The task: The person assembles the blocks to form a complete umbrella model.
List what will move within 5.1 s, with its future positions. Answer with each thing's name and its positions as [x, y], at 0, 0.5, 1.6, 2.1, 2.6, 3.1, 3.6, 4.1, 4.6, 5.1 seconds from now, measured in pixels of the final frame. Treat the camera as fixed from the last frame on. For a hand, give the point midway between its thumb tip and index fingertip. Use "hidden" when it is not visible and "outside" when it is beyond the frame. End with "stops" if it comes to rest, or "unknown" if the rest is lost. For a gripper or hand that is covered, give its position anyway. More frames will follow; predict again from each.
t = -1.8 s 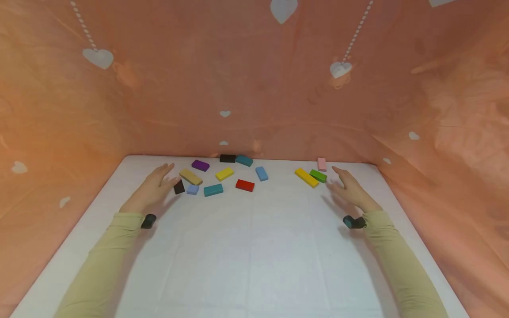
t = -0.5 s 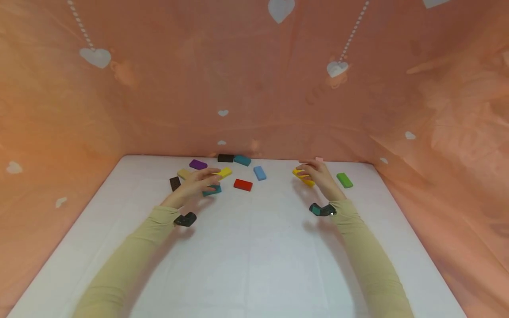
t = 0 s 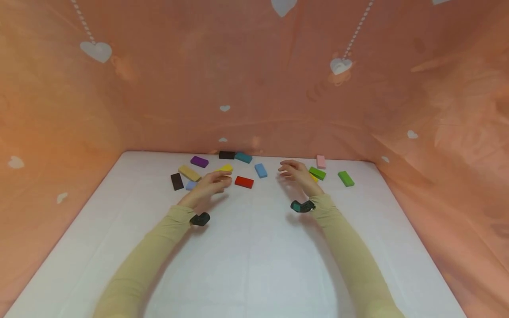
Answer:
red block: [244, 182] [244, 182] [245, 182] [245, 182] [245, 182] [244, 184] [243, 187] [246, 192] [246, 193] [248, 197]
left hand: [227, 178] [236, 179] [239, 178] [240, 179] [239, 179] [239, 182] [240, 186] [243, 189] [243, 193] [242, 195]
right hand: [279, 165] [269, 168] [258, 173] stops

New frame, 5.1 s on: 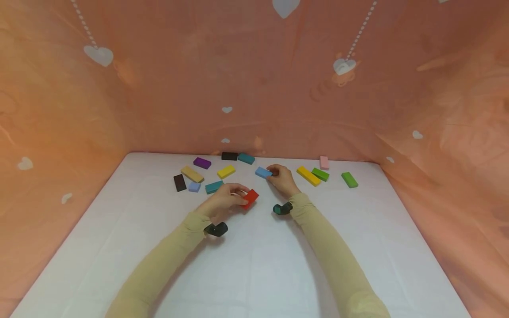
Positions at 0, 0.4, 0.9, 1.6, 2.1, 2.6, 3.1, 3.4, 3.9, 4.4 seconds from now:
red block: [251, 199] [250, 214] [249, 220] [251, 224] stops
light blue rectangular block: [263, 172] [264, 173] [264, 173] [265, 173] [265, 173] [264, 174] [264, 174] [261, 173] [259, 187] [258, 200]
left hand: [245, 197] [245, 212] [243, 218] [247, 224] [245, 222] stops
right hand: [264, 173] [264, 174] [265, 174] [265, 175] [264, 175] [262, 176] [262, 173] [261, 173] [258, 186] [256, 196]

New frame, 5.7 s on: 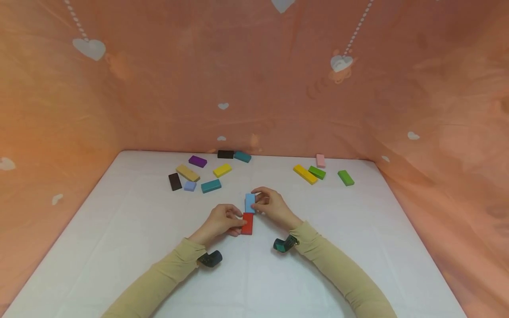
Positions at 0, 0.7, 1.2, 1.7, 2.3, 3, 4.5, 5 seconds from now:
right hand: [248, 200] [248, 202] [247, 201] [254, 176] [251, 162] [245, 158] [249, 158] [250, 163]

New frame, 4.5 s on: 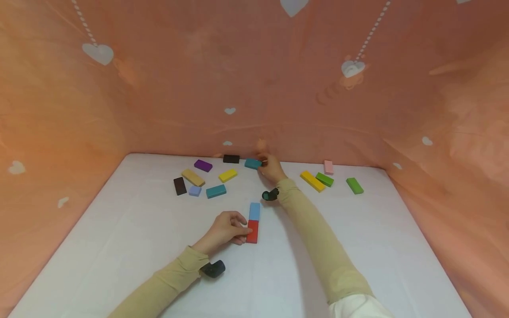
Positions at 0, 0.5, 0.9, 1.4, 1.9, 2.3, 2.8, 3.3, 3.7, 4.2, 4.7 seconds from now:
teal block: [254, 163] [255, 167] [257, 165] [267, 168] [272, 173] [268, 177] [265, 182] [263, 185] [259, 190] [256, 194] [256, 195]
right hand: [255, 163] [256, 168] [258, 164] [267, 167] [273, 171] [269, 174] [268, 176] [264, 178] [257, 181] [253, 186] [253, 189]

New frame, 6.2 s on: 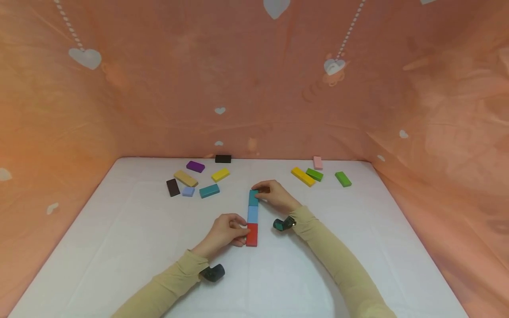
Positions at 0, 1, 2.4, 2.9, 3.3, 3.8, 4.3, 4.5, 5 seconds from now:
right hand: [250, 193] [251, 195] [297, 173] [304, 177] [303, 179] [302, 180] [300, 180] stops

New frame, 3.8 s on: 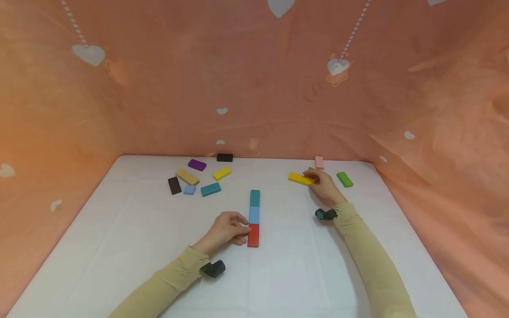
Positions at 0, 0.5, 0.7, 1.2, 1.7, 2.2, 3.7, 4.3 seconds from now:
long yellow block: [301, 178] [301, 179] [301, 179] [300, 179] [298, 177] [286, 177] [268, 186] [268, 187]
right hand: [304, 180] [301, 180] [300, 180] [299, 181] [296, 178] [283, 178] [266, 188] [267, 189]

